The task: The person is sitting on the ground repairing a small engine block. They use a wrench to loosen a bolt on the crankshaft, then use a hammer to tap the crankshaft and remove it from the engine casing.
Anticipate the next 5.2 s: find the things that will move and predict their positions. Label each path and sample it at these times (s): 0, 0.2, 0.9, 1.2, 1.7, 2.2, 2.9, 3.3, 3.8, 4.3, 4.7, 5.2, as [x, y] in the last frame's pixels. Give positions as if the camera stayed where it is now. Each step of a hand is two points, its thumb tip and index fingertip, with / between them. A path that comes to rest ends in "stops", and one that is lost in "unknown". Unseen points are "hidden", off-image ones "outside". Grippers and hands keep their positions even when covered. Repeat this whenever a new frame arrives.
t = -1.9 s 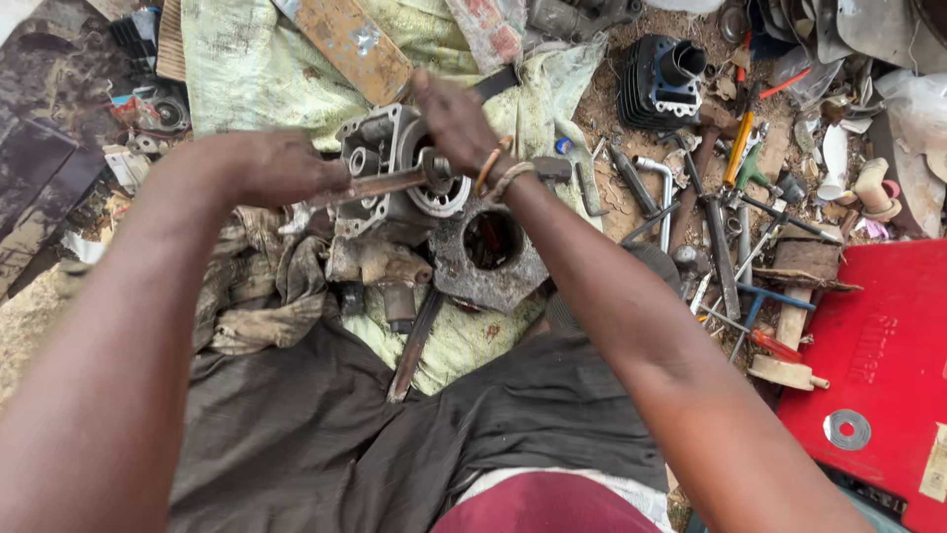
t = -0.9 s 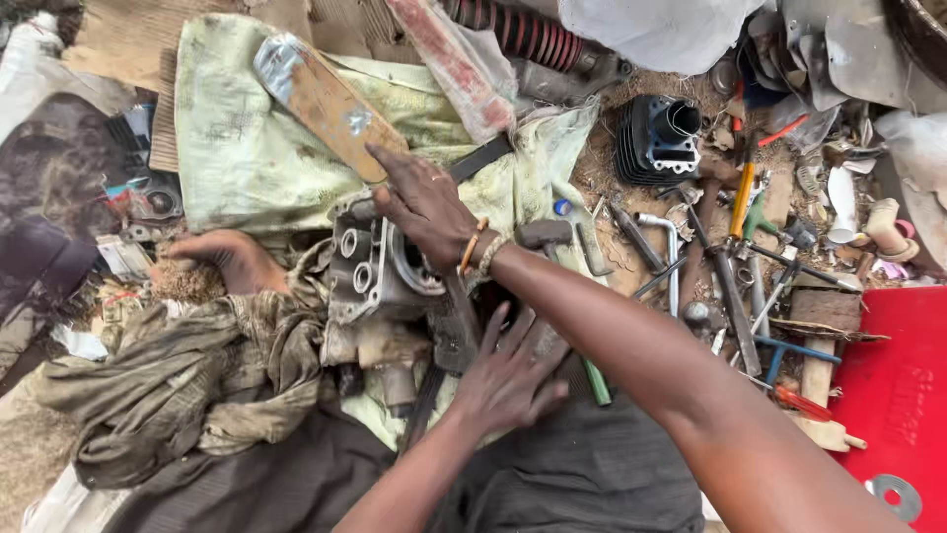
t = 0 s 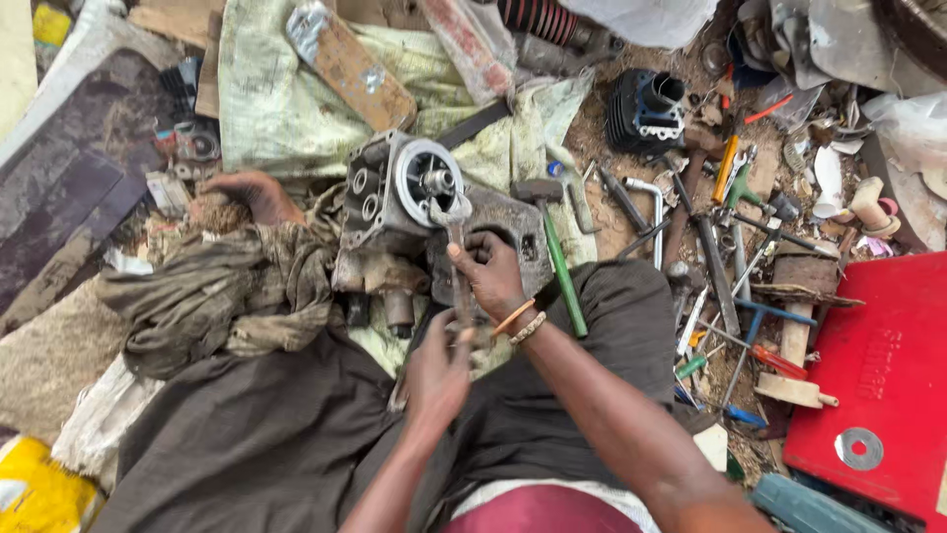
steel open-ended wrench: [462, 281] [417, 274] [346, 162] [344, 174] [358, 188] [461, 262] [451, 276] [362, 229] [346, 141] [380, 175] [391, 176] [377, 168]
grey metal engine block: [434, 230] [434, 230] [434, 230] [434, 230] [428, 227] [415, 223] [430, 204] [430, 204] [430, 204] [434, 243] [429, 237] [437, 231]
left hand: [467, 332]/[451, 311] [397, 312]/[388, 293] [295, 134]/[266, 106] [304, 149]/[280, 158] [363, 134]/[352, 130] [546, 319]/[555, 276] [469, 317]/[444, 297] [328, 213]/[305, 198] [331, 128]/[299, 109] [382, 171]/[349, 148] [369, 163]/[346, 145] [371, 185]/[316, 155]
right hand: [450, 246]/[459, 245] [435, 241]/[431, 247] [396, 188]/[387, 196] [457, 151]/[457, 161] [413, 91]/[403, 97] [395, 110]/[374, 87] [453, 231]/[459, 233] [412, 211]/[406, 218] [438, 189]/[438, 200] [429, 170]/[437, 167] [424, 214]/[438, 174] [448, 214]/[458, 175]

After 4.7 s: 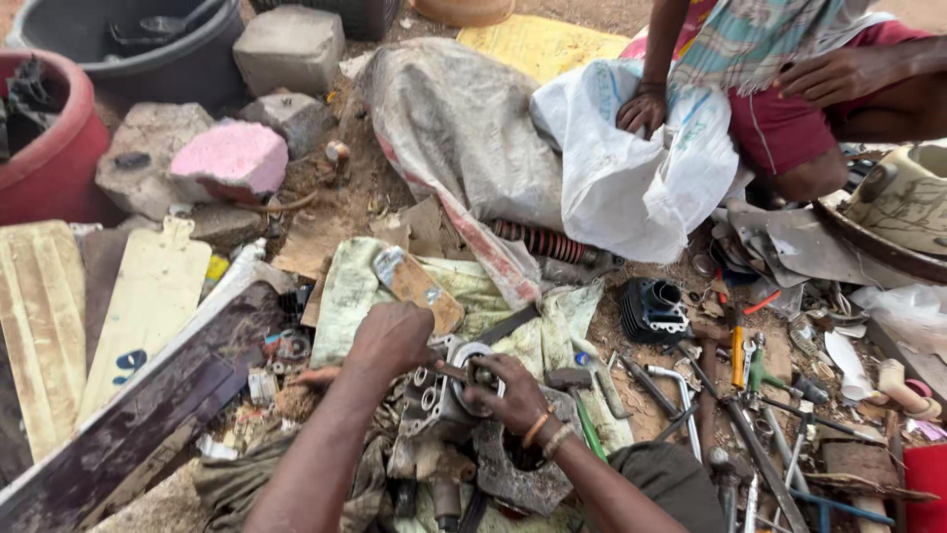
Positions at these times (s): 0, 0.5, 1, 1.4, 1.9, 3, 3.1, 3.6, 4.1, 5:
steel open-ended wrench: [440, 366] [428, 360] [421, 367] [404, 397] outside [437, 312] [433, 315] [425, 325] [408, 362] [422, 392]
grey metal engine block: [473, 417] [480, 412] [472, 412] [461, 404] [465, 386] [465, 386] [465, 386] [466, 384] [460, 390] [469, 403]
left hand: [424, 357]/[406, 344] [425, 375]/[382, 353] [427, 373]/[389, 354] [406, 386]/[378, 389] outside [438, 273]/[422, 256] [417, 276]/[406, 268] [412, 283]/[385, 306] [385, 338]/[378, 365] [425, 392]/[418, 341]
right hand: [467, 397]/[477, 362] [488, 396]/[495, 362] [513, 325]/[509, 324] [464, 295]/[453, 291] [477, 369]/[476, 361] [465, 350]/[469, 344] [466, 352]/[469, 347] [455, 321]/[462, 323] [456, 315]/[457, 299] [444, 314]/[442, 298]

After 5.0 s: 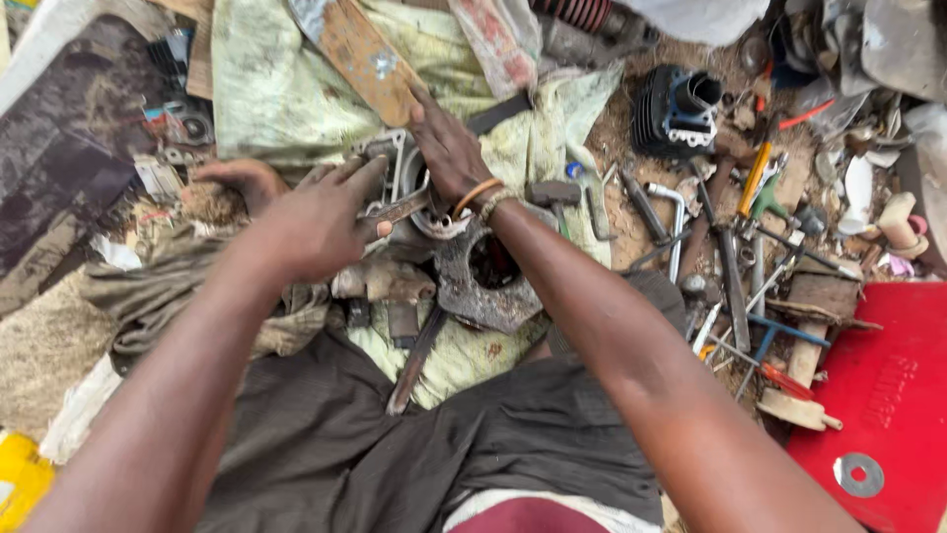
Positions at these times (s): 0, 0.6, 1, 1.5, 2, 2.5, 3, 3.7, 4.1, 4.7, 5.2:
steel open-ended wrench: [379, 222] [477, 291] [513, 258] [489, 272] [358, 209] [385, 213] [451, 285] [435, 301] [401, 51] [401, 84] [404, 105]
grey metal engine block: [441, 240] [439, 247] [455, 245] [451, 234] [451, 234] [446, 227] [445, 216] [445, 230] stops
left hand: [382, 225]/[376, 149] [554, 339]/[564, 294] [540, 294]/[538, 257] [523, 334]/[499, 304] [314, 218]/[295, 203] [351, 232]/[319, 234] [420, 289]/[408, 269] [414, 319]/[400, 268] outside outside [396, 51]/[360, 61]
right hand: [416, 111]/[416, 83] [392, 150]/[384, 96] [445, 114]/[454, 76] [480, 239]/[471, 252] [403, 196]/[388, 201] [484, 123]/[472, 141] [474, 114]/[472, 119] [487, 294]/[485, 281] [421, 106]/[418, 100] [428, 143]/[425, 127] [432, 74]/[434, 87]

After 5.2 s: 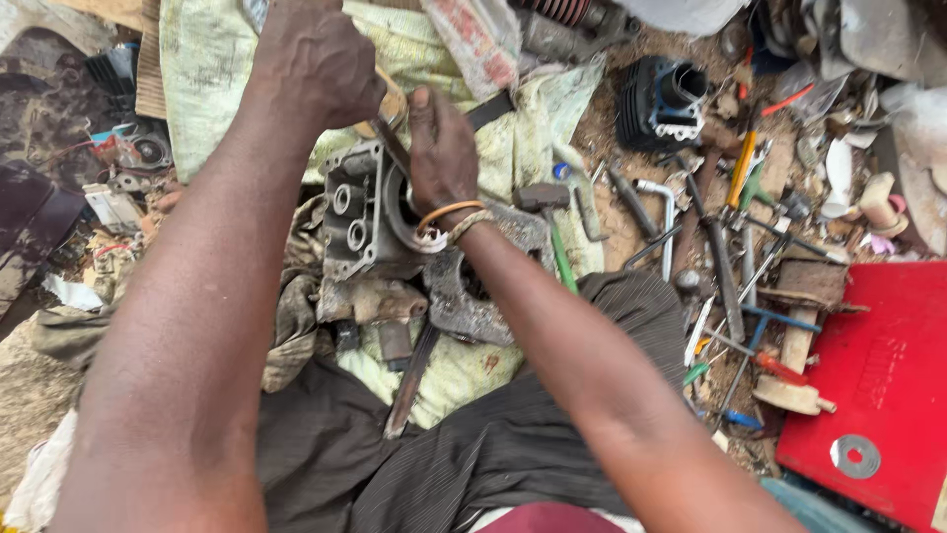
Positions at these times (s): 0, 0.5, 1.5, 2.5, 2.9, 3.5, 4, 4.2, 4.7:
steel open-ended wrench: [379, 127] [347, 243] [407, 262] [487, 312] [390, 308] [369, 173] [372, 191] [375, 185] [379, 208]
grey metal engine block: [429, 249] [422, 247] [422, 231] [453, 254] [453, 254] [453, 254] [446, 247] [444, 238] [447, 247]
left hand: [366, 71]/[327, 84] [334, 231]/[303, 257] [432, 290]/[402, 224] [516, 365]/[507, 352] [372, 349]/[345, 342] [344, 140]/[301, 135] [356, 152]/[296, 172] [370, 151]/[292, 178] [396, 216]/[315, 216]
right hand: [406, 99]/[410, 106] [396, 107]/[418, 78] [388, 100]/[395, 51] [473, 296]/[483, 282] [428, 264]/[427, 268] [459, 242]/[451, 259] [431, 126]/[438, 151] [431, 122]/[429, 116] [436, 108]/[430, 129]

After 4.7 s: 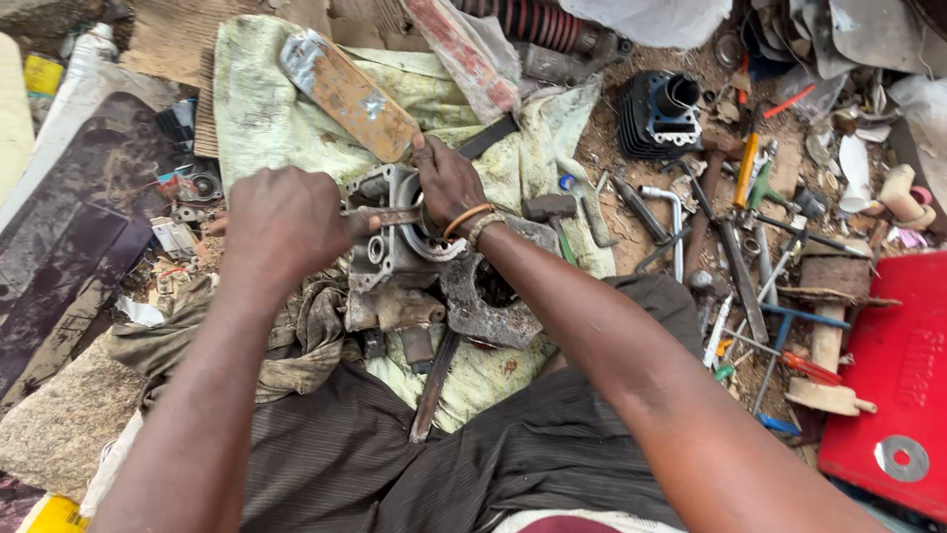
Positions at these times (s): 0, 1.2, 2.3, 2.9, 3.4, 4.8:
steel open-ended wrench: [365, 221] [359, 214] [397, 278] [408, 275] [384, 287] [389, 283]
grey metal engine block: [444, 261] [445, 258] [455, 266] [455, 268] [440, 279] [449, 278]
left hand: [380, 227]/[310, 230] [368, 242]/[318, 214] [398, 295]/[368, 301] [397, 303]/[370, 313] [394, 297]/[364, 309] [409, 313]/[353, 298]
right hand: [416, 135]/[417, 154] [408, 151]/[408, 163] [406, 145]/[413, 139] [430, 139]/[430, 161] [420, 148]/[429, 155] [428, 136]/[425, 136]

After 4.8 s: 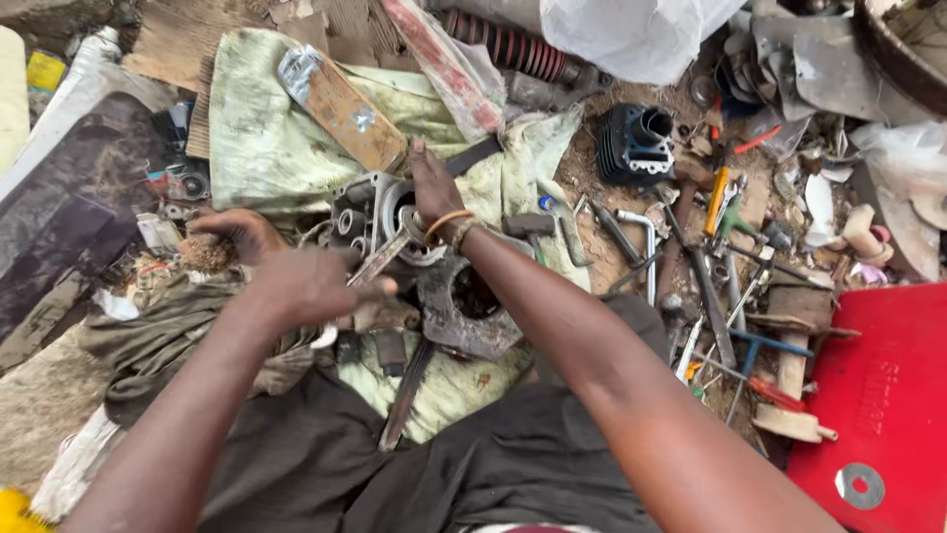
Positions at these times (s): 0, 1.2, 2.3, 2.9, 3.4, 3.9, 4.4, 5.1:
steel open-ended wrench: [370, 269] [385, 251] [436, 283] [427, 274] [433, 267] [414, 246] [431, 289] [422, 291]
grey metal engine block: [429, 271] [419, 233] [413, 263] [371, 246] [381, 302] [381, 302] [421, 274] [419, 264]
left hand: [388, 296]/[335, 284] [418, 338]/[425, 317] [501, 336]/[494, 323] [494, 313]/[493, 291] [444, 328]/[417, 304] [427, 319]/[385, 276] [376, 208]/[357, 173] [366, 262]/[355, 242]
right hand: [415, 138]/[413, 142] [417, 140]/[399, 145] [472, 204]/[473, 186] [498, 229]/[489, 218] [439, 264]/[436, 272] [412, 244]/[423, 252] [416, 308]/[441, 269] [536, 283]/[556, 273]

